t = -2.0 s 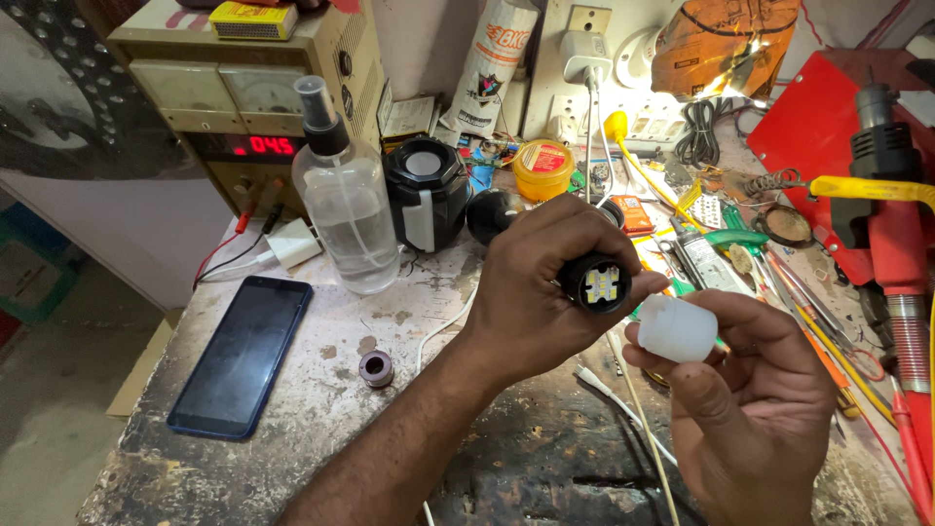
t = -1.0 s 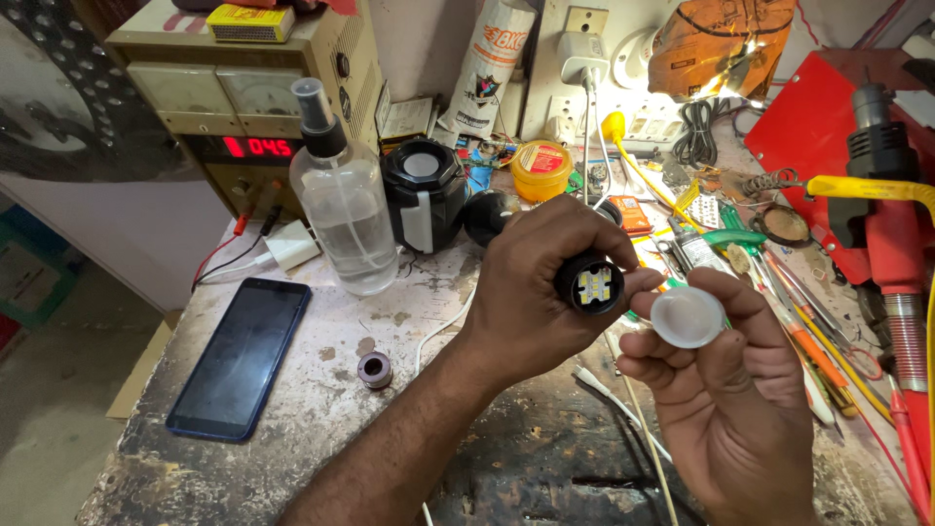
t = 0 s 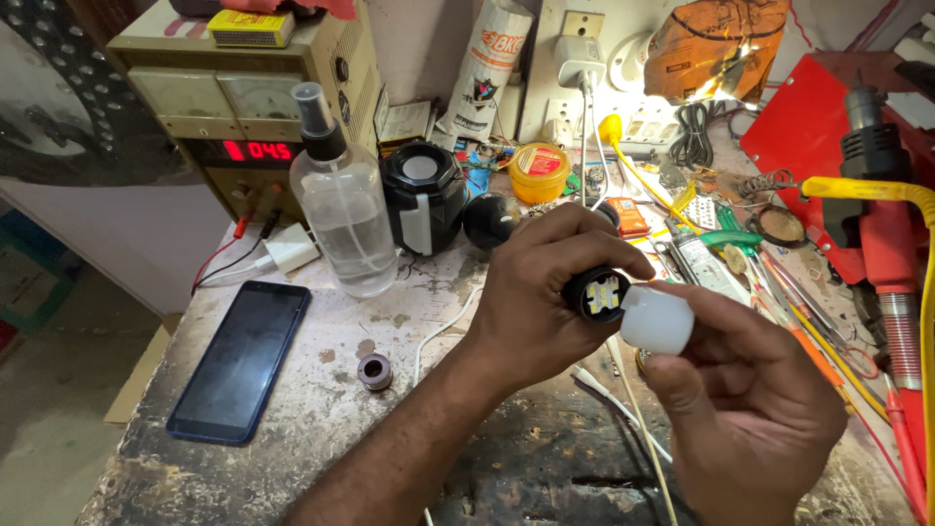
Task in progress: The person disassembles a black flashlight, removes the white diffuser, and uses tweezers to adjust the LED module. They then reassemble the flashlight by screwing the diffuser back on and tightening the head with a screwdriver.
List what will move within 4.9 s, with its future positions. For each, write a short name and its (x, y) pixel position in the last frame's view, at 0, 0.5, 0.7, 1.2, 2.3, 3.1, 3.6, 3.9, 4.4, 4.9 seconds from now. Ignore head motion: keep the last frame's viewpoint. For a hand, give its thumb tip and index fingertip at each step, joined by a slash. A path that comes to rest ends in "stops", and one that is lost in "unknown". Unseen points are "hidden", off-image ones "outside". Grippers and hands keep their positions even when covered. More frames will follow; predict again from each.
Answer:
black flashlight: (562, 263) (550, 264) (547, 267) (545, 265) (553, 284) (555, 286) (562, 285) (563, 278) (568, 271) (572, 267)
white diffuser cap: (656, 320) (630, 319) (627, 320) (630, 321) (664, 351) (668, 371) (666, 383) (661, 398) (666, 412) (664, 411)
left hand: (633, 304)/(644, 265) (640, 316)/(638, 281) (639, 320)/(638, 281) (643, 320)/(635, 284) (652, 361)/(613, 181) (620, 341)/(630, 302) (616, 331)/(634, 300) (626, 325)/(633, 308) (632, 324)/(638, 317) (639, 326)/(638, 324)
right hand: (653, 352)/(690, 305) (615, 352)/(678, 300) (610, 348)/(664, 296) (616, 349)/(661, 295) (670, 374)/(635, 311) (657, 397)/(635, 328) (682, 402)/(643, 326) (663, 422)/(640, 336) (688, 428)/(654, 345) (690, 427)/(664, 352)

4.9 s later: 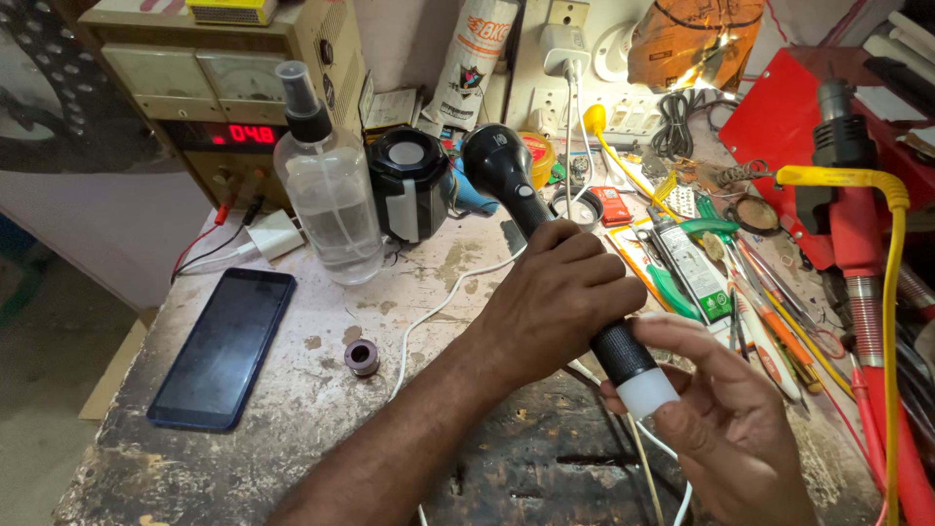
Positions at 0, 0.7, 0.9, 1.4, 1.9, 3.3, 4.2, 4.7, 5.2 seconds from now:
black flashlight: (558, 253) (565, 189) (521, 214) (499, 218) (511, 234) (471, 227) (474, 244) stops
white diffuser cap: (647, 393) (615, 388) (601, 388) (562, 390) (545, 405) (491, 390) (499, 404) stops
green-handled screwdriver: hidden hidden (606, 291) (606, 291) (606, 291) (696, 377) (542, 375) (591, 356) (566, 395)
left hand: (624, 311)/(622, 308) (530, 204)/(487, 120) (539, 174)/(537, 153) (452, 158)/(518, 183) (520, 179)/(531, 210) (479, 201)/(492, 215) (509, 244)/(501, 254) (512, 250)/(499, 257) (515, 253)/(500, 256)
right hand: (672, 407)/(648, 335) (621, 363)/(608, 315) (564, 388)/(573, 325) (523, 392)/(553, 321) (543, 360)/(517, 342) (676, 386)/(680, 366) (523, 382)/(518, 371) (581, 373)/(576, 333) (563, 401)/(625, 365)

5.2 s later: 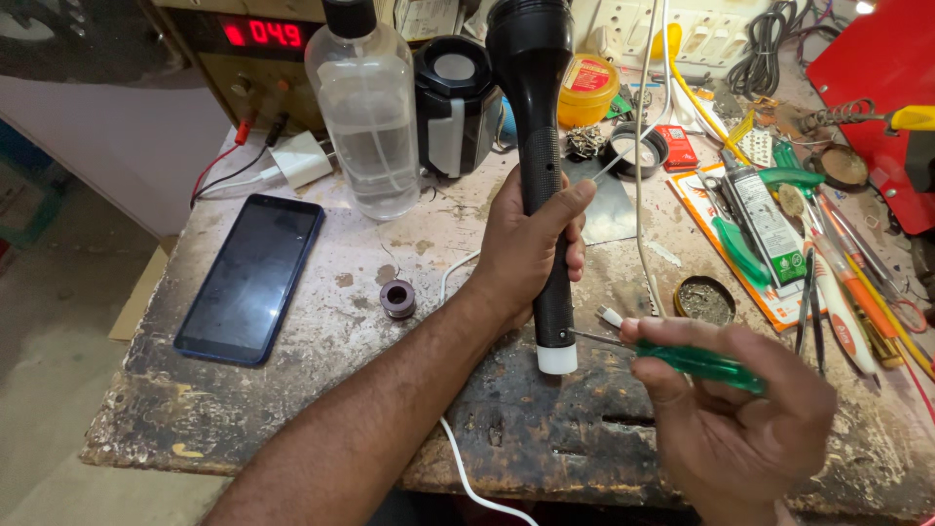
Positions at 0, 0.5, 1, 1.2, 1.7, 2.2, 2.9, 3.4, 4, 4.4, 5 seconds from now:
black flashlight: (542, 175) (542, 176) (541, 171) (544, 145) (543, 139) (543, 138) (541, 138) (536, 138) (550, 143) (563, 139) (570, 145)
white diffuser cap: (557, 358) (557, 358) (558, 355) (560, 324) (559, 315) (559, 315) (562, 312) (560, 311) (578, 321) (583, 327) (608, 343)
green-handled screwdriver: (675, 358) (662, 357) (654, 362) (644, 334) (659, 317) (645, 322) (663, 298) (668, 291) (698, 306) (714, 311) (752, 312)
left hand: (589, 185)/(565, 190) (591, 186)/(565, 188) (591, 181)/(564, 187) (593, 154)/(568, 157) (589, 150)/(567, 147) (590, 148)/(568, 145) (588, 149)/(566, 146) (587, 146)/(559, 144) (600, 157)/(563, 134) (622, 160)/(585, 146) (639, 147)/(602, 167)
right hand: (645, 361)/(740, 327) (638, 365)/(718, 327) (653, 372)/(713, 316) (630, 348)/(673, 301) (642, 329)/(661, 254) (678, 345)/(653, 280) (628, 303)/(687, 231) (646, 296)/(693, 222) (699, 310)/(754, 237) (734, 321)/(781, 251) (779, 324)/(826, 249)

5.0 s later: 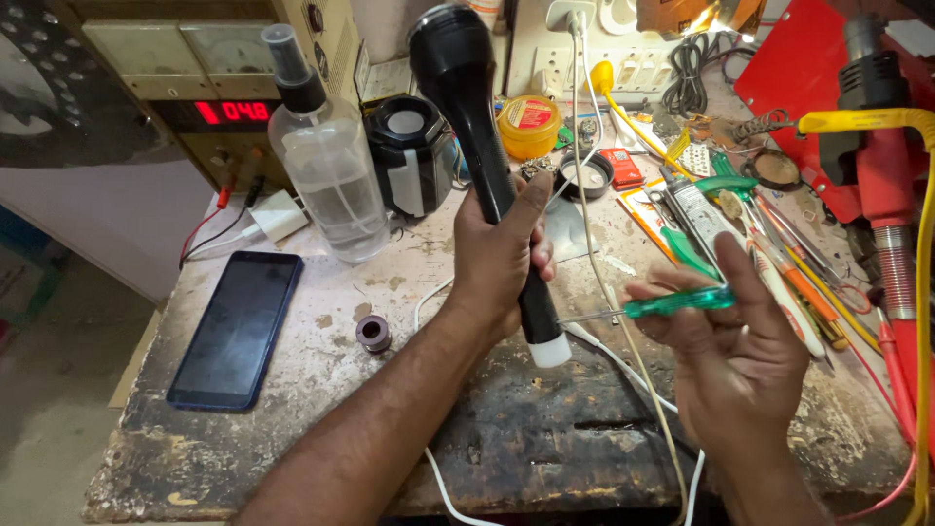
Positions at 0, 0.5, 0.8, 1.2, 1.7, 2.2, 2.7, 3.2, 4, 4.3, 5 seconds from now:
black flashlight: (492, 183) (502, 194) (496, 191) (507, 169) (521, 170) (490, 161) (495, 141) (477, 141) (471, 160) (472, 167) (473, 178)
white diffuser cap: (549, 351) (549, 363) (540, 354) (526, 338) (523, 336) (508, 335) (505, 329) (502, 323) (511, 347) (512, 344) (514, 339)
green-handled screwdriver: (653, 307) (648, 311) (634, 318) (622, 324) (573, 333) (551, 323) (544, 312) (602, 313) (570, 308) (583, 300) (573, 307)
left hand: (547, 178)/(525, 198) (558, 200)/(532, 214) (552, 201)/(525, 212) (564, 196)/(536, 200) (566, 216)/(549, 247) (467, 177)/(520, 235) (469, 172)/(519, 237) (459, 163)/(508, 203) (521, 207)/(513, 207) (521, 205)/(513, 208) (518, 212)/(513, 213)
right hand: (686, 315)/(721, 245) (681, 311)/(711, 247) (652, 321)/(688, 257) (637, 338)/(650, 288) (602, 358)/(593, 326) (590, 353)/(573, 323) (577, 334)/(563, 306) (592, 320)/(612, 301) (570, 315)/(617, 263) (575, 316)/(635, 254) (590, 336)/(595, 265)

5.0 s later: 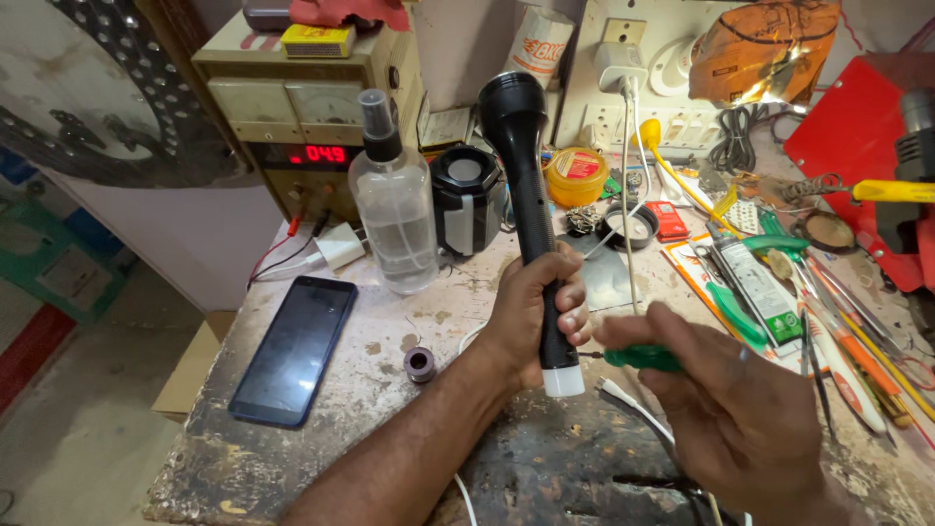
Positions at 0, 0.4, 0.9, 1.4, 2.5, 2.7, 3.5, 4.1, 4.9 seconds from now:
black flashlight: (533, 228) (535, 230) (545, 229) (548, 231) (537, 207) (533, 201) (584, 278) (588, 296) (589, 298)
white diffuser cap: (562, 381) (559, 382) (565, 384) (563, 390) (555, 372) (548, 365) (557, 432) (581, 446) (578, 448)
green-handled screwdriver: (631, 357) (623, 356) (639, 354) (627, 375) (658, 296) (611, 363) (649, 249) (634, 263) (664, 238)
left hand: (573, 262)/(568, 262) (576, 262)/(566, 267) (584, 263)/(576, 264) (587, 270)/(579, 266) (550, 219)/(565, 237) (515, 208)/(554, 202) (596, 273)/(610, 252) (605, 290)/(603, 274) (604, 295)/(605, 275)
right hand: (644, 386)/(656, 320) (633, 364)/(656, 313) (636, 376)/(675, 307) (624, 390)/(655, 352) (651, 317)/(642, 278) (594, 377)/(585, 345) (623, 254)/(616, 235) (617, 279)/(604, 248) (651, 258)/(699, 194)

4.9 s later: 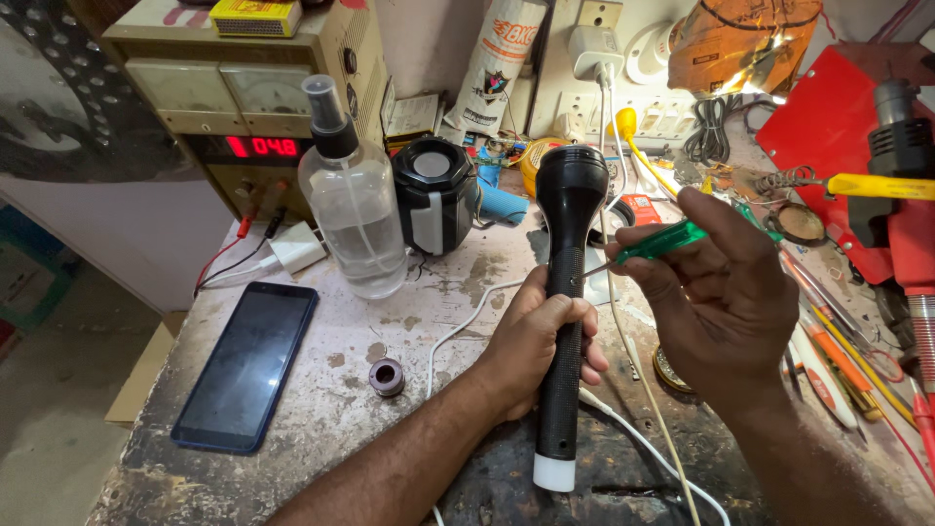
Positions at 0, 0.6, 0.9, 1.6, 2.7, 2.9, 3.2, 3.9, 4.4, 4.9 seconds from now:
black flashlight: (564, 307) (561, 310) (561, 310) (558, 299) (552, 287) (539, 293) stops
white diffuser cap: (554, 472) (551, 469) (550, 469) (548, 466) (534, 462) (535, 453) (536, 448) stops
green-handled screwdriver: (646, 248) (613, 268) (632, 268) (645, 266) (625, 267) (600, 271) (609, 254) (593, 254) (583, 254) (599, 245)
left hand: (579, 304)/(580, 281) (579, 306)/(577, 277) (578, 306)/(576, 280) (575, 300)/(573, 273) (569, 295)/(568, 264) (558, 292)/(554, 267) (558, 289)/(552, 275) (559, 289)/(553, 274) (577, 283)/(554, 271) (582, 286)/(559, 277)
right hand: (632, 270)/(686, 200) (619, 284)/(640, 236) (627, 275)/(656, 231) (640, 283)/(666, 217) (618, 274)/(647, 209) (609, 288)/(605, 233) (607, 268)/(621, 174) (578, 264)/(594, 182) (592, 262)/(583, 194) (604, 258)/(612, 173)

